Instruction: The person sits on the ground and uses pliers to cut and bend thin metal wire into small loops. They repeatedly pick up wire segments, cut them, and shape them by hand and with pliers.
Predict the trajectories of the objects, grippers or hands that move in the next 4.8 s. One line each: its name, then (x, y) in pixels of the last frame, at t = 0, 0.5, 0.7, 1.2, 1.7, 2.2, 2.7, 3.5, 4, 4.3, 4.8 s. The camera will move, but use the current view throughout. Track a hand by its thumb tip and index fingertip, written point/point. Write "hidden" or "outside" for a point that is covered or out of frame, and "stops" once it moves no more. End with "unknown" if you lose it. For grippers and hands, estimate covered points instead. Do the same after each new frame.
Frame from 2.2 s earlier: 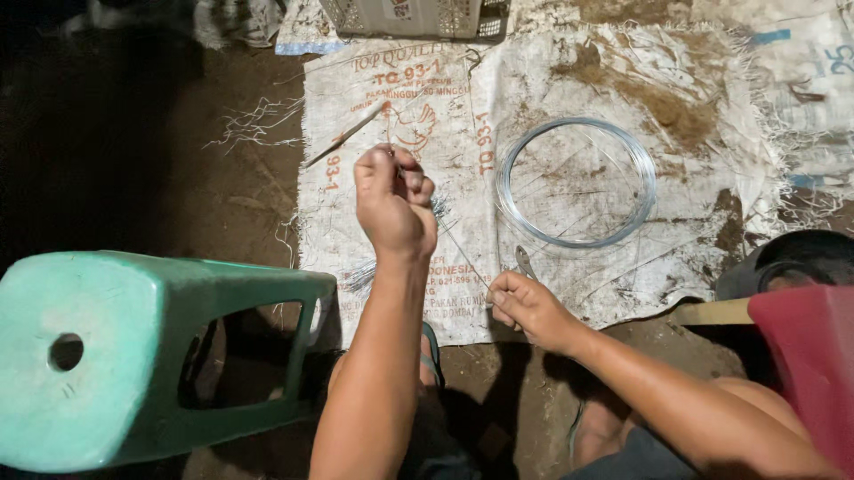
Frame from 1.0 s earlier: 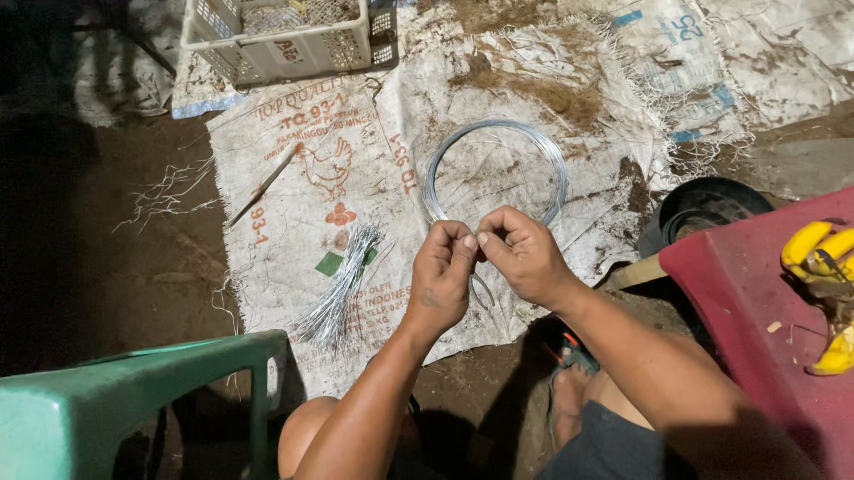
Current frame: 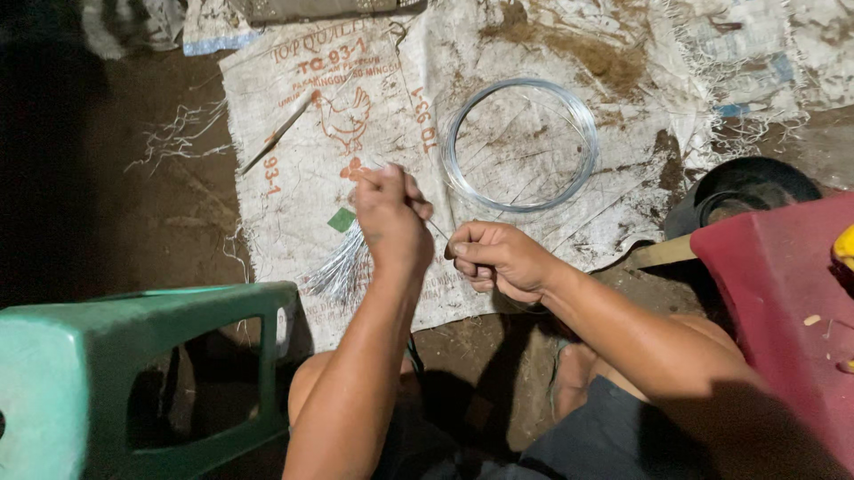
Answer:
thin metal wire strand: (435, 228) (371, 224) (363, 232) (344, 229) (357, 231) (477, 257) (489, 249) (492, 248) (490, 249) (487, 250) (496, 244)
left hand: (386, 165)/(395, 176) (276, 150)/(291, 163) (252, 155)/(269, 164) (209, 166)/(232, 172) (232, 181)/(251, 181) (465, 259)/(471, 245) (478, 257)/(478, 251) (487, 251)/(484, 257) (488, 249)/(485, 256) (492, 251)/(483, 261) (485, 250)/(486, 253)
right hand: (461, 249)/(460, 253) (463, 282)/(460, 292) (463, 287)/(462, 295) (467, 285)/(464, 294) (469, 274)/(469, 282) (492, 260)/(495, 267) (506, 250)/(508, 257) (501, 250)/(501, 251) (498, 254)/(496, 250) (499, 256)/(495, 257) (512, 245)/(507, 241)

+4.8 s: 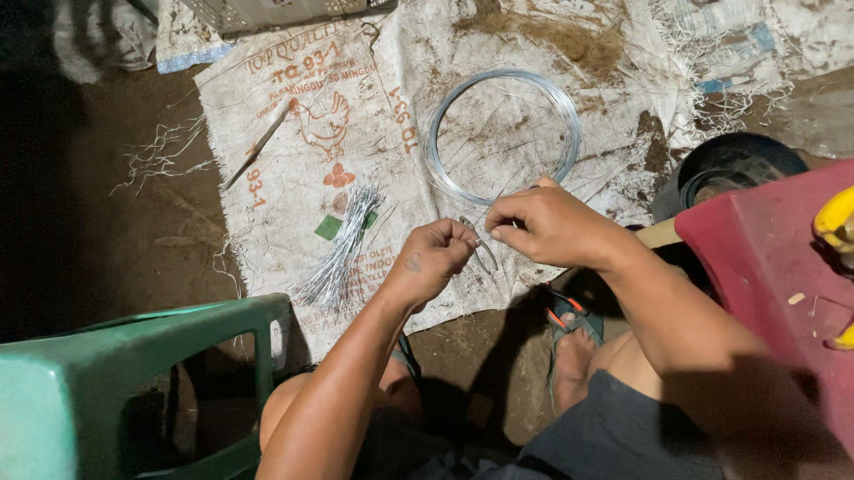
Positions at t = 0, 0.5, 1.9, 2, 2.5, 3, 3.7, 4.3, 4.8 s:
thin metal wire strand: (483, 237) (482, 241) (485, 232) (483, 232) (431, 218) (410, 236) (426, 228) (429, 208) (426, 202)
left hand: (473, 243)/(475, 246) (477, 250)/(473, 251) (474, 243)/(471, 246) (470, 238)/(467, 239) (397, 175)/(400, 175) (352, 167)/(349, 173) (379, 190)/(381, 192) (399, 177)/(410, 166) (408, 181)/(421, 163)
right hand: (498, 237)/(494, 233) (493, 248)/(496, 248) (505, 234)/(499, 228) (500, 232)/(496, 229) (447, 240)/(444, 234) (434, 257)/(427, 254) (439, 241)/(430, 244) (453, 233)/(450, 243) (456, 233)/(440, 223)

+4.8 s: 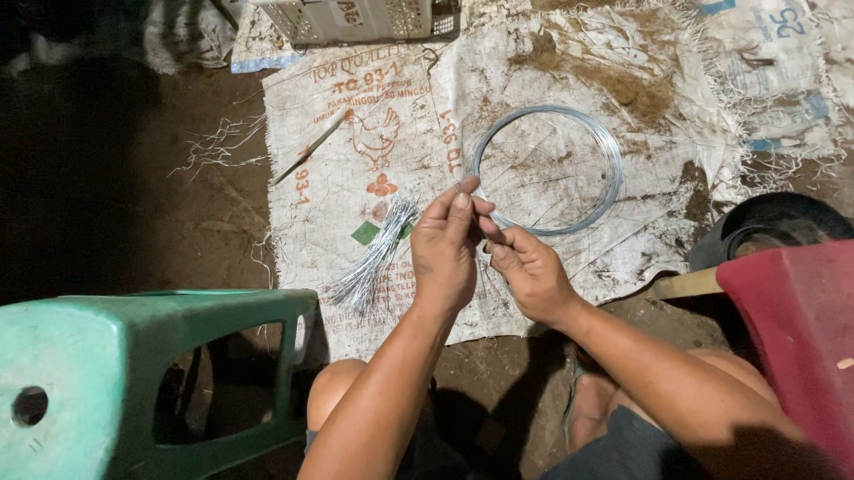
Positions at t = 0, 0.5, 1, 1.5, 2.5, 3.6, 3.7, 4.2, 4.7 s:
thin metal wire strand: (474, 219) (449, 223) (382, 228) (350, 233) (352, 242) (462, 189) (453, 179) (415, 178) (382, 182)
left hand: (462, 197)/(474, 181) (414, 171)/(426, 166) (294, 168)/(308, 160) (225, 189)/(238, 180) (224, 196)/(228, 182) (493, 214)/(498, 204) (482, 208)/(488, 199) (425, 181)/(429, 175) (352, 164)/(358, 160)
right hand: (497, 252)/(482, 240) (479, 269)/(473, 277) (479, 291)/(473, 300) (482, 283)/(475, 288) (486, 276)/(486, 278) (504, 239)/(500, 246) (500, 243)/(498, 248) (494, 263)/(493, 270) (494, 279)/(494, 281)

